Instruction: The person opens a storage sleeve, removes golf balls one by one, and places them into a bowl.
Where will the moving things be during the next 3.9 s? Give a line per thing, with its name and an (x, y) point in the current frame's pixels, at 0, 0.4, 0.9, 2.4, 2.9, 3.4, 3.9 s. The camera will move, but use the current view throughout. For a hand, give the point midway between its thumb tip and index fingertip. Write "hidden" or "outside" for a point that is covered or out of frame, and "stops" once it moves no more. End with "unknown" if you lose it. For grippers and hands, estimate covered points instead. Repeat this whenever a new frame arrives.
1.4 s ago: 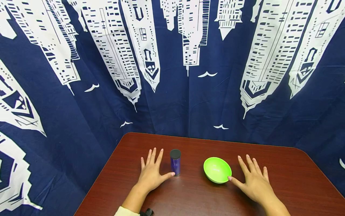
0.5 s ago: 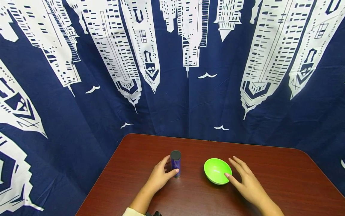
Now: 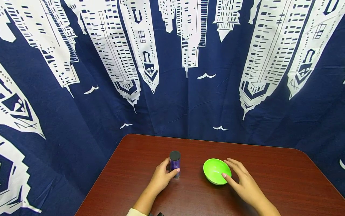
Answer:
clear plastic storage sleeve: (175, 166) (177, 167) (181, 169) (188, 178) (189, 180) (187, 178) (187, 176)
black round cap: (175, 155) (177, 157) (186, 161) (201, 176) (201, 179) (201, 177) (202, 174)
blue golf ball: (175, 163) (177, 164) (184, 167) (193, 177) (194, 179) (193, 177) (194, 175)
blue golf ball: (175, 168) (177, 169) (180, 171) (186, 178) (186, 180) (185, 178) (185, 177)
left hand: (181, 163) (183, 165) (188, 167) (196, 178) (195, 180) (194, 179) (194, 177)
right hand: (226, 167) (221, 168) (215, 169) (202, 176) (203, 180) (202, 178) (204, 173)

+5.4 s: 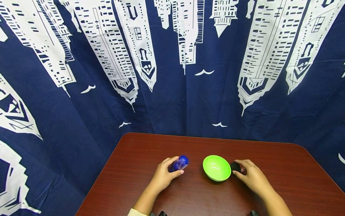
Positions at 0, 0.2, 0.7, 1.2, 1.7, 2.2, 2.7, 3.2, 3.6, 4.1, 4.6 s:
clear plastic storage sleeve: (180, 164) (180, 164) (179, 164) (179, 164) (179, 162) (180, 163) (183, 165) (187, 165) stops
black round cap: (235, 167) (235, 171) (235, 173) stops
blue golf ball: (183, 161) (183, 161) (183, 161) (183, 161) (182, 159) (185, 161) (188, 163) (191, 166) (194, 168) (196, 169) (198, 169)
blue golf ball: (178, 166) (178, 165) (178, 165) (178, 165) (178, 163) (179, 164) (181, 165) (183, 165) (186, 166) (188, 167) (189, 167)
blue golf ball: (173, 169) (173, 168) (173, 168) (173, 168) (172, 167) (173, 168) (175, 167) (176, 162) stops
left hand: (185, 163) (185, 163) (185, 164) (185, 164) (185, 162) (187, 163) (188, 164) stops
right hand: (237, 167) (237, 170) (237, 174) (237, 170) (235, 159) (224, 162) (217, 165) (209, 168) (205, 170) stops

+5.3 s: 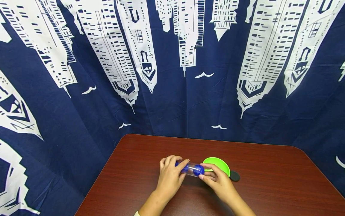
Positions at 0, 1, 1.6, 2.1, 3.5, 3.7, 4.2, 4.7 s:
clear plastic storage sleeve: (188, 169) (187, 165) (184, 162) stops
blue golf ball: (199, 170) (207, 165) (213, 163) (212, 166) (211, 170) stops
left hand: (191, 167) (190, 165) (187, 162) stops
right hand: (203, 171) (211, 165) (216, 164) (215, 167) (215, 170) (214, 169) (214, 164) (213, 162)

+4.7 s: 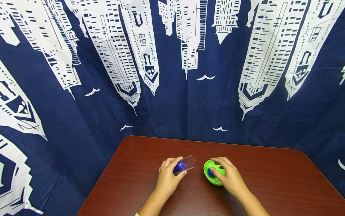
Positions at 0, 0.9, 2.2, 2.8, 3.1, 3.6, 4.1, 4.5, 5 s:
blue golf ball: (181, 166) (182, 165) (185, 167) (197, 170) (199, 170) (199, 170) (201, 170) (203, 167) (210, 164)
blue golf ball: (176, 170) (175, 162) (178, 163) (188, 167) (189, 168) (189, 167) (178, 163) (176, 163) (173, 162)
right hand: (214, 164) (210, 166) (203, 171) (204, 171) (204, 171) (204, 171) (205, 170) (208, 169) (214, 165)

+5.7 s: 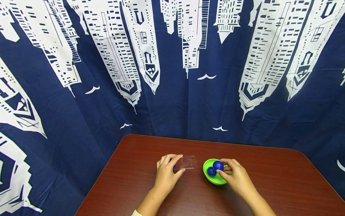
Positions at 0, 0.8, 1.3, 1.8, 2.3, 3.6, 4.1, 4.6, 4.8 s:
blue golf ball: (218, 166) (221, 171) (221, 174) stops
right hand: (221, 166) (224, 172) (224, 175) (223, 175) (223, 174) (215, 165) (212, 168) (207, 169) (206, 169)

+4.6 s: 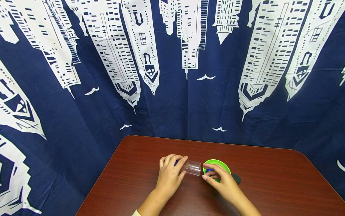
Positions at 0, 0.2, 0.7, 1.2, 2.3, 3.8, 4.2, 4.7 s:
clear plastic storage sleeve: (189, 167) (189, 167) (188, 167) (188, 167) (188, 169) (184, 167) (182, 166) (180, 167)
blue golf ball: (177, 163) (177, 163) (178, 163) (180, 163) (199, 171) (212, 167) (215, 172) (215, 174)
right hand: (207, 170) (205, 169) (203, 171) (203, 170) (203, 171) (214, 166) (216, 170) (216, 174)

